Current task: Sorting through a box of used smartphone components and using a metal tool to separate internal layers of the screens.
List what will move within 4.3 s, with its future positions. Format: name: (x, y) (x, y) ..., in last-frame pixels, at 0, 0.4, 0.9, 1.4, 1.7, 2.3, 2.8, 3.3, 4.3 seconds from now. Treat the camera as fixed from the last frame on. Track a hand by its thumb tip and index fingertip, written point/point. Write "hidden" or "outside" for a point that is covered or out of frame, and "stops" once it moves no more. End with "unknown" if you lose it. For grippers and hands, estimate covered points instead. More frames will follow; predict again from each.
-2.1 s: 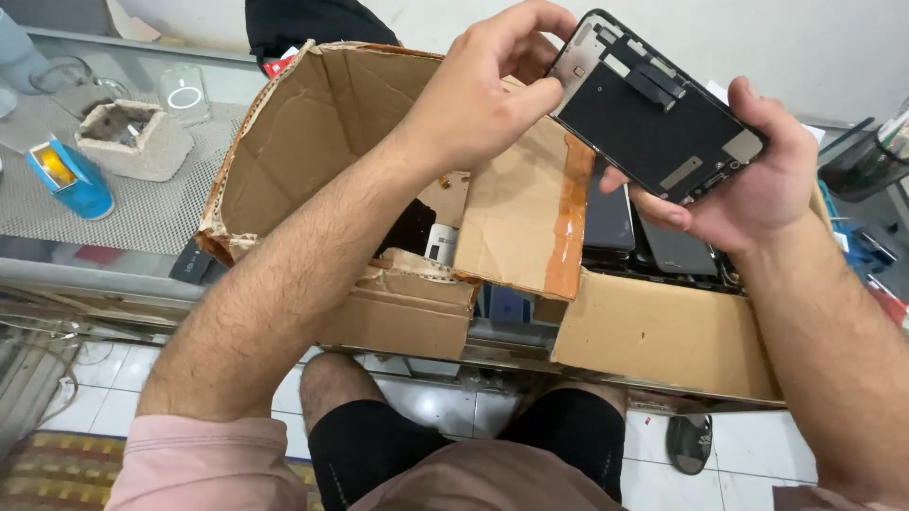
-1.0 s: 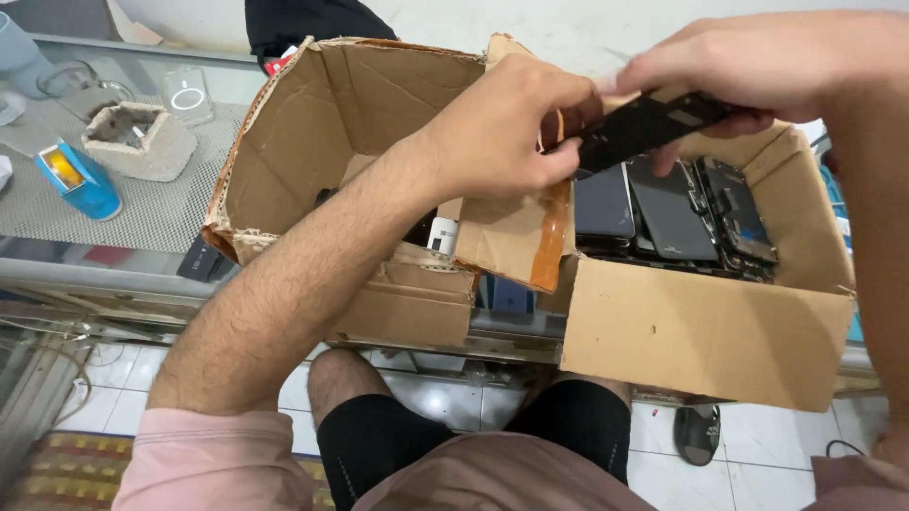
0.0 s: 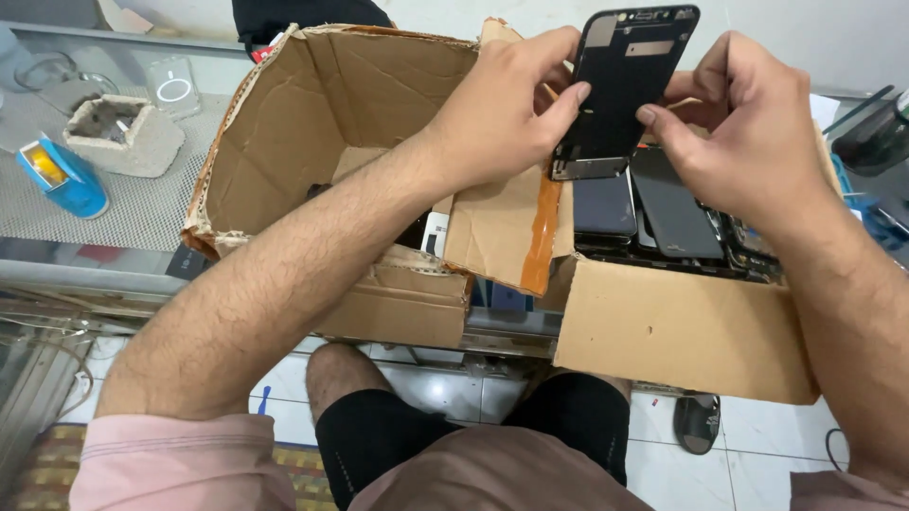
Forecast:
black smartphone screen assembly: (622, 89) (650, 67) (614, 93) (599, 81) stops
thin flat metal pry tool: (726, 68) (780, 39) (717, 56) (702, 58) (693, 59) (684, 85) (608, 138) (587, 141) (581, 140)
left hand: (585, 88)/(571, 90) (553, 145)/(503, 162) (561, 118)/(551, 84) (573, 93)/(596, 68) (568, 93)/(586, 69) (568, 93)/(585, 65) (564, 95)/(581, 74) (562, 93)/(573, 82) (559, 95)/(571, 76)
right hand: (647, 115)/(718, 105) (679, 88)/(751, 77) (631, 116)/(701, 108) (755, 68)/(741, 92) (670, 76)/(654, 66) (660, 91)/(674, 79) (589, 140)/(590, 145) (572, 146)/(576, 140) (565, 142)/(565, 134)

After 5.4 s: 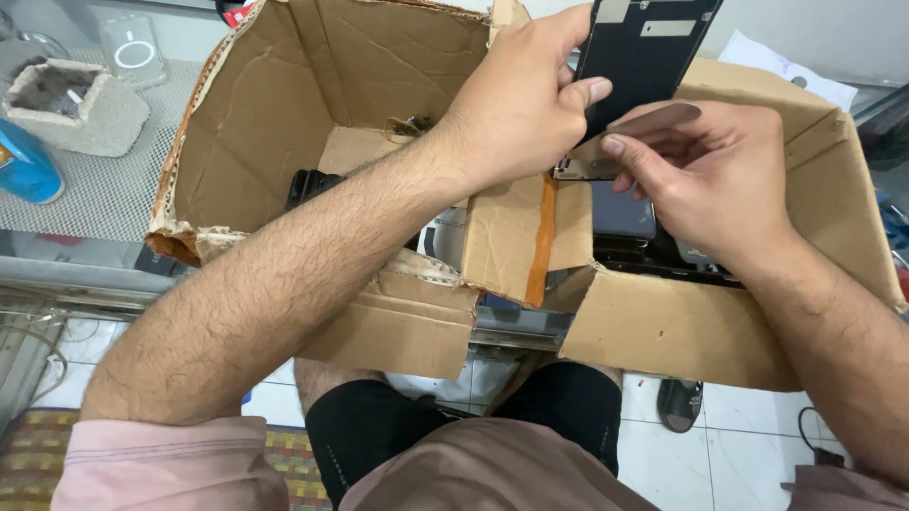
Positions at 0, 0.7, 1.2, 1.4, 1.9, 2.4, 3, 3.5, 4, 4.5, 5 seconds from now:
thin flat metal pry tool: (633, 133) (629, 140) (633, 135) (629, 139) (627, 139) (634, 138) (627, 143) (633, 135) (625, 152) (636, 140) (625, 148)
left hand: (593, 86)/(626, 48) (591, 88)/(618, 59) (594, 87)/(614, 58) (586, 90)/(616, 58) (589, 87)/(599, 70) (595, 86)/(607, 67) (588, 87)/(614, 58) (588, 87)/(608, 62) (588, 87)/(612, 52) (598, 89)/(614, 65) (596, 89)/(613, 63)
right hand: (604, 137)/(611, 142) (604, 140)/(606, 135) (605, 134)/(605, 141) (600, 137)/(599, 134) (602, 137)/(602, 129) (604, 143)/(607, 154) (599, 141)/(598, 139) (598, 141)/(603, 155) (602, 144)/(589, 151) (609, 144)/(602, 154) (601, 148)/(596, 155)

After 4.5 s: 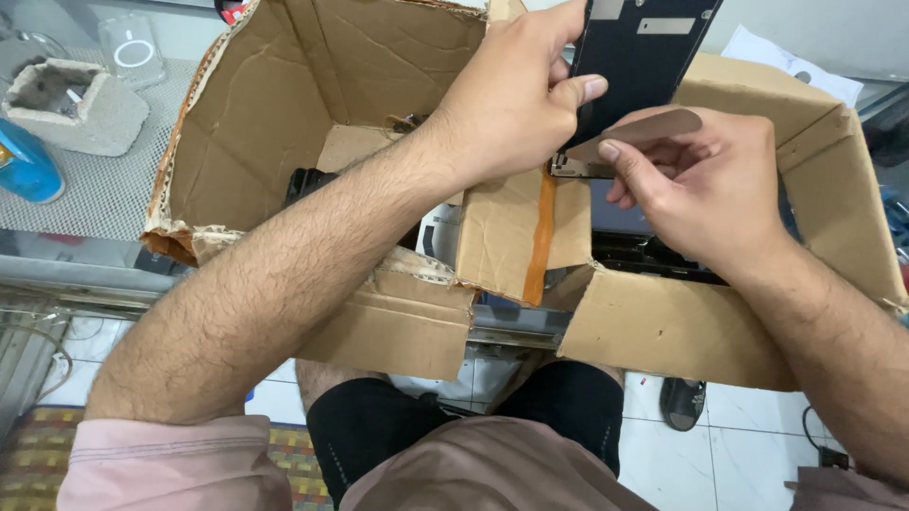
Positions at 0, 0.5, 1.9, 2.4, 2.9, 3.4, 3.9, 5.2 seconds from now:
thin flat metal pry tool: (633, 136) (622, 145) (625, 142) (619, 149) hidden hidden hidden hidden
left hand: (595, 85)/(611, 61) (593, 85)/(610, 58) (591, 84)/(574, 66) (587, 84)/(609, 56) (586, 86)/(592, 61) (584, 83)/(580, 68) (580, 81)/(564, 65) (584, 81)/(563, 66)
right hand: (606, 140)/(600, 150) (599, 145)/(593, 152) (602, 140)/(594, 143) (608, 153)/(600, 152) (595, 137)/(614, 160) (595, 150)/(589, 156) (614, 154)/(568, 152) (598, 161)/(578, 149)

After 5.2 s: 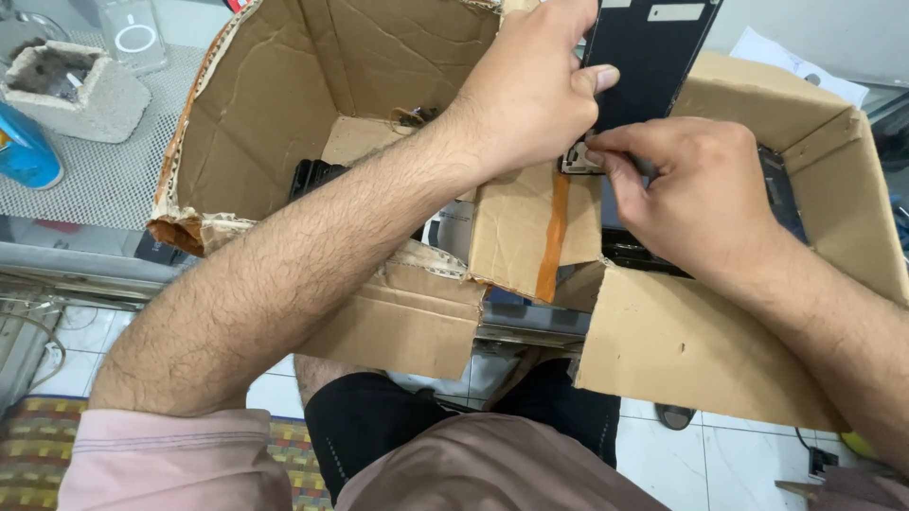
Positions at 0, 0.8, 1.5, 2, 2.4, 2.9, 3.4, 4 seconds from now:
black smartphone screen assembly: (646, 64) (651, 64) (650, 73) (655, 72) (660, 70) (672, 69) stops
left hand: (601, 74)/(582, 58) (613, 76)/(609, 65) (618, 80)/(631, 67) (610, 81)/(621, 66) (612, 82)/(612, 68) (616, 81)/(632, 70) (613, 84)/(641, 62) (612, 82)/(646, 51)
right hand: (612, 155)/(593, 143) (625, 157)/(643, 129) (679, 106)/(701, 78) (617, 143)/(610, 138) (610, 139)/(600, 153) (637, 123)/(621, 139) (658, 120)/(617, 140) (643, 107)/(648, 149)

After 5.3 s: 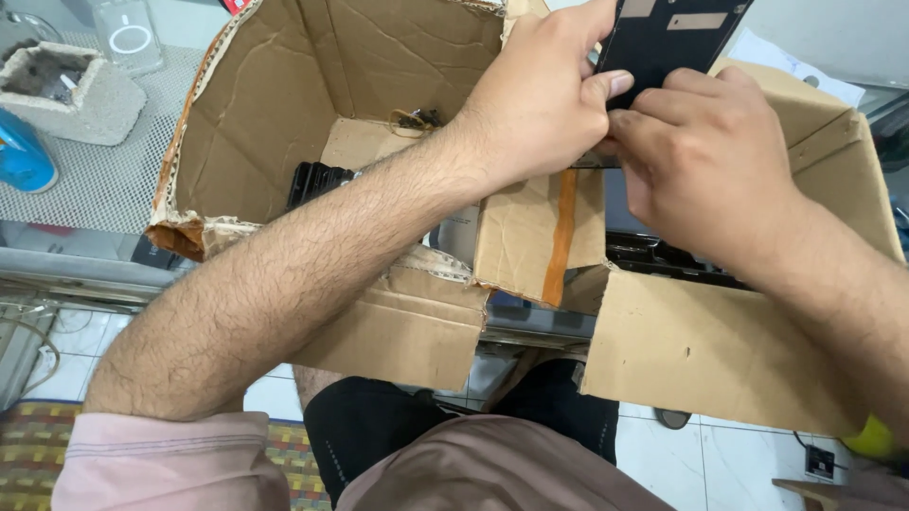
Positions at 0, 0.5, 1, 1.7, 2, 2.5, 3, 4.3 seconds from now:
left hand: (612, 80)/(602, 69) (613, 77)/(621, 61) (613, 77)/(595, 63) (612, 76)/(602, 74) (614, 73)/(602, 71) (611, 76)/(611, 68) (608, 74)/(604, 68) (612, 74)/(614, 63)
right hand: (623, 121)/(647, 159) (611, 128)/(624, 148) (609, 137)/(634, 164) (620, 113)/(630, 141) (615, 121)/(632, 148) (658, 130)/(640, 158) (638, 124)/(614, 129) (643, 117)/(602, 141)

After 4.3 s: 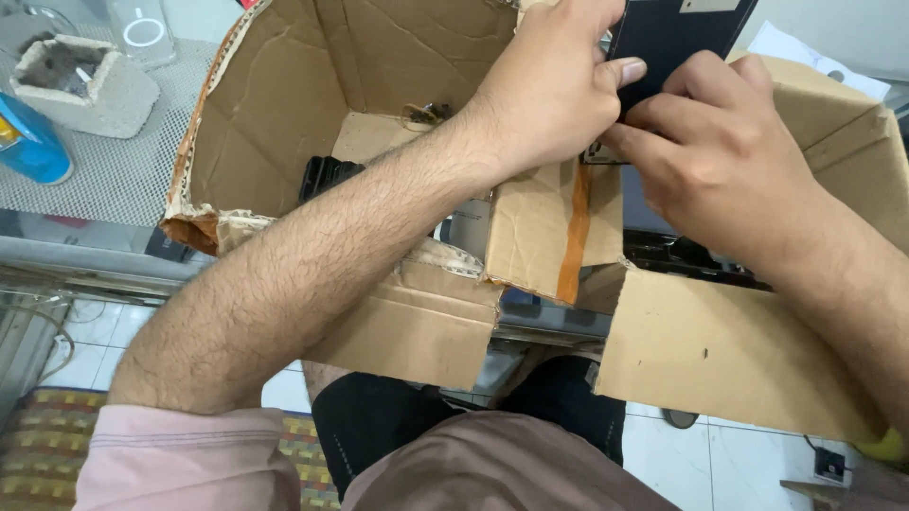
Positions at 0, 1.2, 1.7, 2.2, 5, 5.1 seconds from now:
black smartphone screen assembly: (676, 54) (676, 54) (674, 53) (738, 75) hidden hidden
worn open cardboard box with orange tape: (371, 152) (371, 152) (371, 152) (371, 152) (437, 176) (438, 175)
left hand: (630, 64)/(633, 53) (632, 64)/(634, 49) (635, 66)/(626, 60) (706, 77)/(705, 50) (335, 279)/(341, 269) (340, 277)/(337, 266)
right hand: (661, 109)/(618, 134) (637, 138)/(658, 161) (661, 127)/(722, 100) (776, 99)/(792, 118) unknown

